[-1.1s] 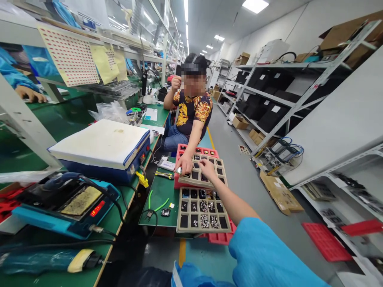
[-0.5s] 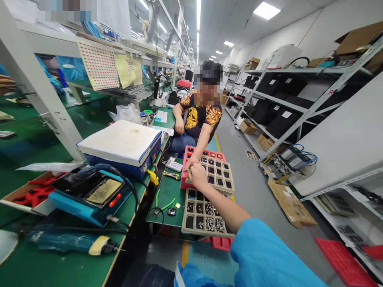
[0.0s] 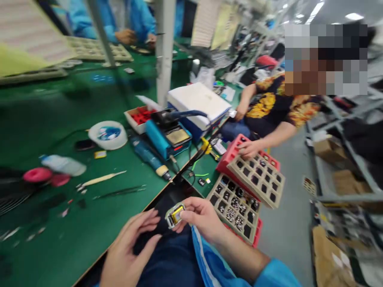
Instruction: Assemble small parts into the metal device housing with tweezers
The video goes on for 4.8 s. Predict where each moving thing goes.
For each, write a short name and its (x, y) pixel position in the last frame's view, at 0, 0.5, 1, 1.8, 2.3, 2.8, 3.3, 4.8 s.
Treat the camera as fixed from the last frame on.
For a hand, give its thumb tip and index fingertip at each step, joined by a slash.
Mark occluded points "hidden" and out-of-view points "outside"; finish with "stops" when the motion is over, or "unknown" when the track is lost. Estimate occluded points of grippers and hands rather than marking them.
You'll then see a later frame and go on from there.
metal device housing with yellow battery: (175, 215) (107, 273) (103, 273) (71, 273) (72, 271) (71, 270) (70, 272) (70, 273)
left hand: (157, 239)/(154, 216) (111, 286)/(101, 260) (112, 282)/(99, 262) outside/(54, 266) (64, 285)/(74, 267) (60, 285)/(71, 285) outside/(70, 285) outside/(66, 279)
right hand: (182, 216)/(178, 213) (113, 280)/(112, 264) (112, 279)/(98, 281) (90, 256)/(78, 262) outside (77, 273)/(70, 281) (77, 263)/(77, 268) (85, 255)/(78, 261)

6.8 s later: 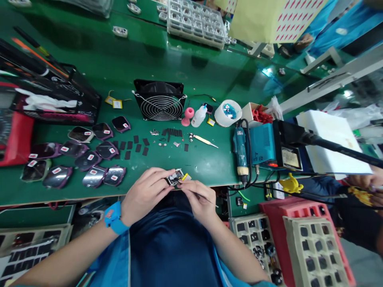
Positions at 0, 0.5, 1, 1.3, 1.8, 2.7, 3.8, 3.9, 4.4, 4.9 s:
black tweezers: (200, 196) (202, 190) (208, 188) (210, 183) (212, 180) (204, 189) (211, 185) (210, 188) (223, 190) (230, 195)
tiny metal part: hidden hidden hidden hidden (181, 180) (174, 193) (181, 189) (181, 190) (182, 190) (191, 192)
left hand: (171, 184)/(173, 187) (171, 185)/(178, 184) (171, 185)/(178, 183) (172, 184)/(179, 182) (178, 181)/(181, 177) (169, 196)/(169, 203) (178, 191)/(178, 190) (180, 191)/(178, 193) (186, 188)/(187, 187) (194, 196)/(188, 200)
right hand: (185, 189)/(178, 188) (187, 187)/(181, 186) (191, 182)/(187, 183) (199, 177)/(196, 178) (204, 178)/(201, 177) (193, 193)/(192, 188) (202, 185)/(199, 184) (201, 187)/(198, 186) (212, 187)/(209, 186) (222, 192)/(219, 190)

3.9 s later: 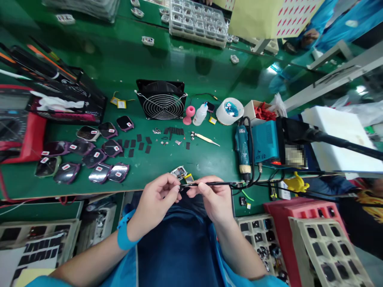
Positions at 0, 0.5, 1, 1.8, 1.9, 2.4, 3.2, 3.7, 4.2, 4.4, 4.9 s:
black tweezers: (209, 184) (222, 187) (229, 192) (225, 192) (224, 192) (242, 198) (227, 217) (224, 216) (230, 217) (230, 219) (240, 204)
tiny metal part: (181, 187) (182, 186) (190, 189) (191, 194) (190, 190) (191, 194) (193, 196) (200, 205) (198, 202) (198, 201) (202, 209)
left hand: (180, 188)/(179, 190) (186, 184)/(187, 184) (194, 192)/(188, 197) (189, 200)/(186, 202) (190, 200)/(189, 195) (195, 194)/(186, 201) (197, 198)/(190, 205) (205, 204)/(194, 212) (205, 202)/(192, 210) (206, 202)/(193, 211) (207, 208)/(193, 217)
right hand: (200, 183)/(198, 183) (211, 184)/(208, 183) (221, 189)/(219, 187) (212, 192)/(210, 191) (213, 191)/(211, 190) (222, 196)/(223, 193) (207, 214)/(205, 210) (209, 208)/(207, 206) (210, 216)/(212, 214) (211, 216)/(211, 213) (223, 201)/(223, 199)

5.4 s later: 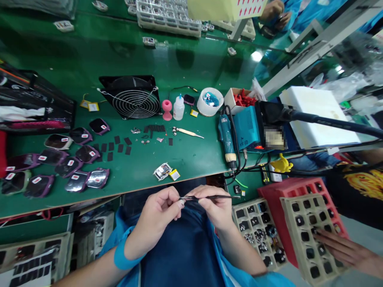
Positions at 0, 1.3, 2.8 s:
black tweezers: (211, 198) (207, 187) (190, 127)
tiny metal part: (181, 201) (153, 159) hidden
left hand: (185, 201)/(175, 211) (160, 159)/(152, 163) (174, 153)/(176, 150)
right hand: (199, 202)/(196, 198) (187, 187)/(184, 183) (179, 129)/(182, 129)

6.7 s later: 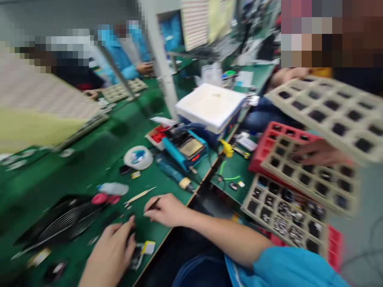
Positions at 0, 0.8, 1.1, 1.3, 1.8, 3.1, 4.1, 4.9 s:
metal device housing with yellow battery: (137, 255) (137, 255) (137, 255) (137, 255) (137, 255) (137, 255) (131, 272) (130, 273)
black tweezers: (153, 205) (135, 205) (137, 204) (136, 204) (135, 201) (135, 205) (139, 220) (145, 212)
right hand: (140, 219)/(142, 221) (127, 214)/(129, 213) (127, 213)/(130, 212) (130, 212)/(130, 212) (130, 211)/(130, 211) (127, 213)/(131, 211) (136, 221)/(155, 218) (125, 284)/(124, 284)

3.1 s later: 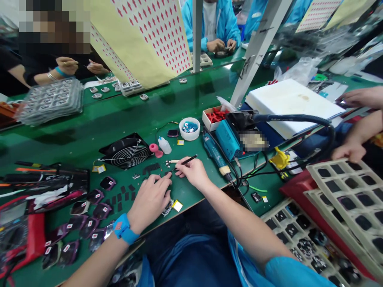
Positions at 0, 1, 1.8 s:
black tweezers: (185, 163) (185, 176) (194, 172)
left hand: (166, 190)/(169, 188) (162, 219)/(157, 212) (159, 213)/(165, 213)
right hand: (173, 165)/(176, 166) (181, 175)/(192, 181) (163, 215)/(161, 214)

